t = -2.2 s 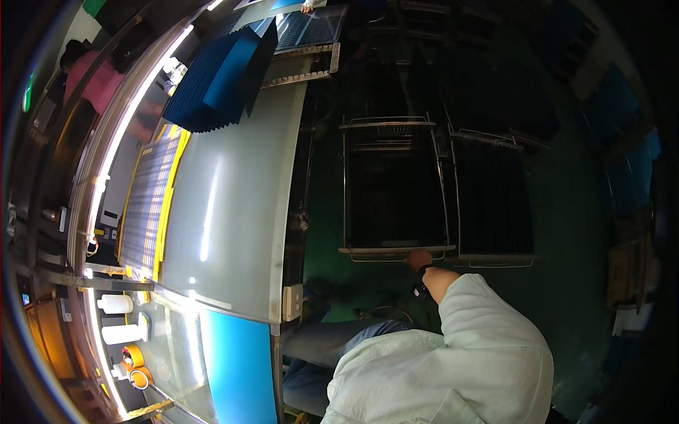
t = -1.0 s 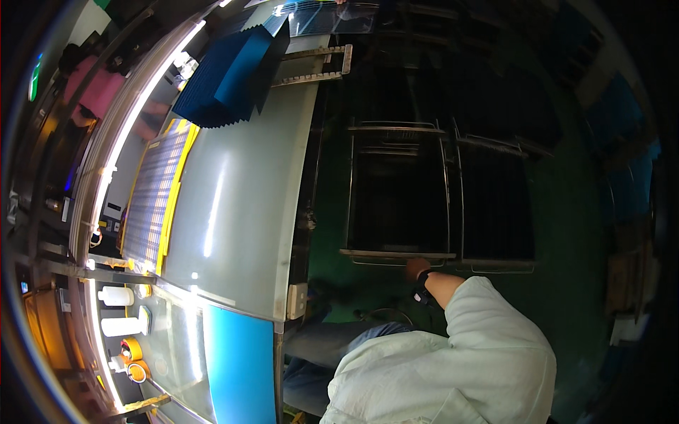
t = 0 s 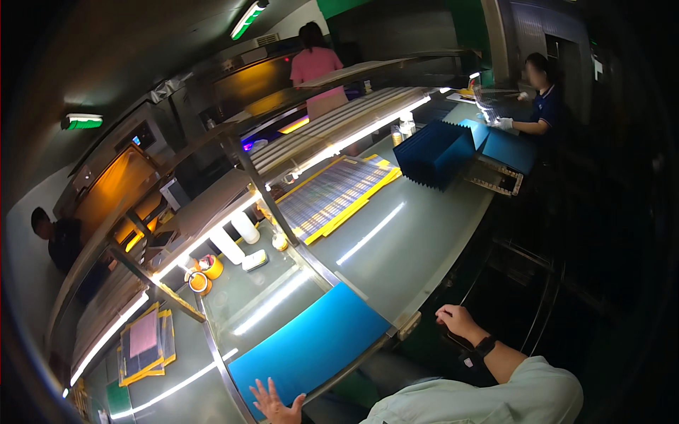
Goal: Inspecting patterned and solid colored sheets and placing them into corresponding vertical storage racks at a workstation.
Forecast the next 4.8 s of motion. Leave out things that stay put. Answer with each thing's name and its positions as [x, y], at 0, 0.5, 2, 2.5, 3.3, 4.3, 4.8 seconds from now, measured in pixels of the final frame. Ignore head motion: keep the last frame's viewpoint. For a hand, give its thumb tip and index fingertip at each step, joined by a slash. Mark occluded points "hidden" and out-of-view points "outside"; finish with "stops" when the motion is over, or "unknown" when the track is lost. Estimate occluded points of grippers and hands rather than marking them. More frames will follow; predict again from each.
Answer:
long blue panel: hidden hidden hidden hidden [289, 156] [396, 268] [394, 265]
clear film with fine circuit pattern: hidden hidden hidden hidden [285, 154] [396, 267] [395, 267]
left hand: [300, 398]/[270, 383] [312, 401]/[288, 386] [308, 408]/[295, 397] [307, 406]/[293, 397] [294, 404]/[284, 398] [359, 331]/[354, 310] [379, 326]/[372, 304]
right hand: [440, 315]/[438, 315] [415, 313]/[413, 308] [412, 314]/[410, 309] [418, 290]/[417, 286] [310, 156]/[308, 173] [446, 298]/[443, 307] [431, 329]/[434, 314]

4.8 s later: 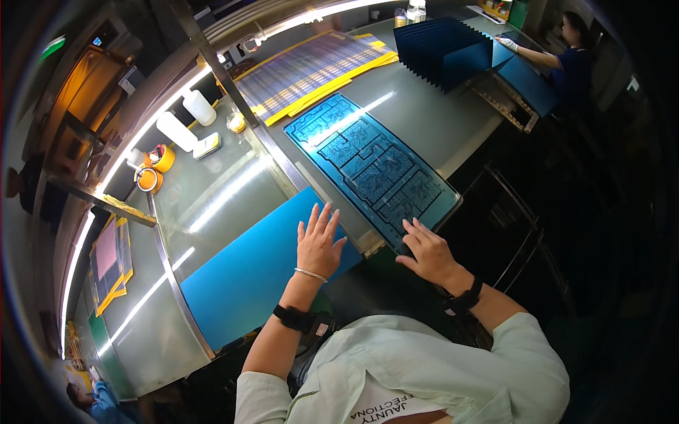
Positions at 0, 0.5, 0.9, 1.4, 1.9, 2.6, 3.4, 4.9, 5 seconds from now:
clear film with fine circuit pattern: [371, 170] [370, 155] [364, 153] [352, 182] [308, 215] [265, 272] [266, 271] [263, 275] [262, 275]
left hand: [342, 240]/[337, 213] [357, 224]/[349, 205] [397, 225]/[377, 188] [290, 195]/[308, 187] [226, 258]/[232, 259] [207, 342]/[208, 341] [209, 344]/[210, 341] [219, 344]/[202, 340] [219, 344]/[199, 338]
right hand: [401, 259]/[409, 242] [427, 206]/[426, 212] [455, 155]/[456, 157] [500, 187]/[491, 179] [415, 226]/[415, 213] [358, 257]/[367, 254] [358, 257]/[369, 254] [362, 256]/[365, 244] [362, 257]/[360, 237]

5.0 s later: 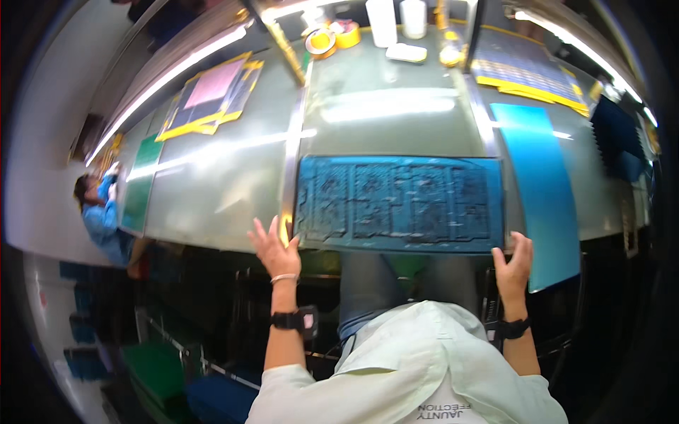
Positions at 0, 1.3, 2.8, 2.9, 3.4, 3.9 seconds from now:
long blue panel: hidden hidden [408, 190] [409, 198] [411, 204] [410, 205]
clear film with black block pattern: hidden hidden [553, 193] [551, 195] [561, 192] [573, 175]
left hand: [295, 240]/[280, 221] [317, 174]/[301, 157] [387, 161]/[376, 149] [387, 169]/[376, 153] [458, 260]/[482, 216] [498, 252]/[513, 216]
right hand: [499, 251]/[513, 235] [500, 197]/[501, 173] [573, 263]/[564, 261] [566, 270]/[556, 276] [537, 283]/[548, 270] [599, 243]/[593, 244]

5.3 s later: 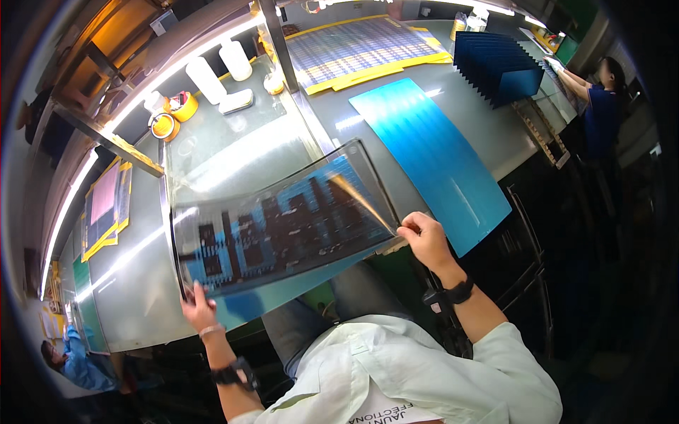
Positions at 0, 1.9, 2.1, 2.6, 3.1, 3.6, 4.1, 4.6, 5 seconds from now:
clear film with black block pattern: [284, 230] [292, 243] [293, 241] [292, 243] stops
left hand: [197, 282]/[195, 283] [220, 325]/[220, 327] [221, 324]/[233, 333] [220, 325]/[232, 332] [223, 330]/[218, 334] [211, 262]/[188, 253] [211, 260]/[189, 253] [209, 259]/[185, 255] [216, 296]/[197, 293]
right hand: [403, 228]/[409, 228] [402, 228]/[412, 227] [402, 229]/[410, 228] [400, 230]/[393, 208] [360, 173]/[351, 155] [360, 174]/[350, 155] [362, 173]/[351, 154] [389, 219]/[377, 196] [416, 264]/[407, 246]

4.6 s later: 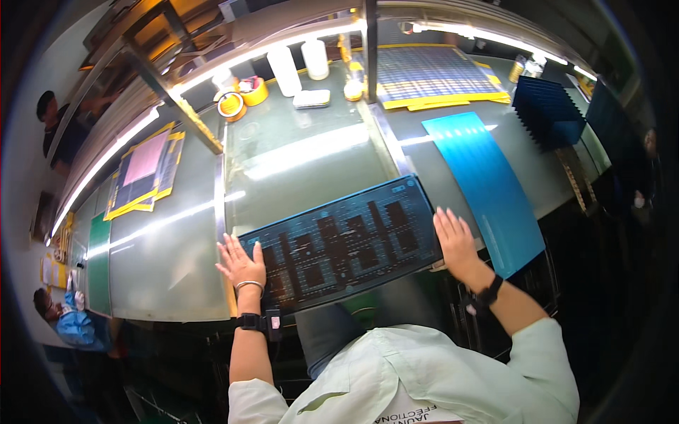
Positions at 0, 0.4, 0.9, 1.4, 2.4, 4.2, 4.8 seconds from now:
long blue panel: [336, 247] [336, 247] [342, 260] outside hidden hidden hidden
long blue panel with faint stripes: [489, 189] [489, 189] [489, 189] [489, 189] [474, 201] [544, 286] [540, 280]
clear film with black block pattern: [336, 246] [336, 246] [338, 255] outside hidden hidden hidden
left hand: [257, 247]/[231, 237] [258, 285]/[235, 278] [227, 302]/[237, 300] [379, 272]/[375, 229] [355, 291]/[356, 248] unknown
right hand: [444, 238]/[438, 216] [461, 283]/[458, 265] [446, 291]/[437, 285] [561, 66]/[549, 54] [515, 260]/[510, 262] [512, 306]/[512, 310] [514, 301]/[513, 304]

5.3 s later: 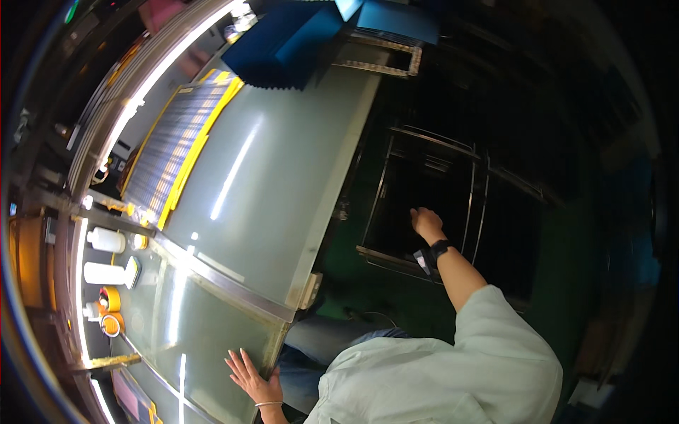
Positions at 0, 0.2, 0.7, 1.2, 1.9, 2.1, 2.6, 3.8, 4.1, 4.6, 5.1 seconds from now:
wide blue panel: hidden hidden hidden hidden outside outside outside outside outside [233, 405] [238, 389]
left hand: [278, 374]/[241, 351] [276, 376]/[262, 372] outside outside/[370, 423] [354, 421]/[360, 417] outside outside outside outside outside outside
right hand: [413, 215]/[417, 219] [380, 249]/[381, 251] [278, 380]/[272, 383] [259, 417]/outside [262, 414]/outside [262, 413]/[238, 423] [262, 415]/outside outside [247, 408]/[244, 407] [236, 345]/[233, 343] [250, 311]/[246, 312]

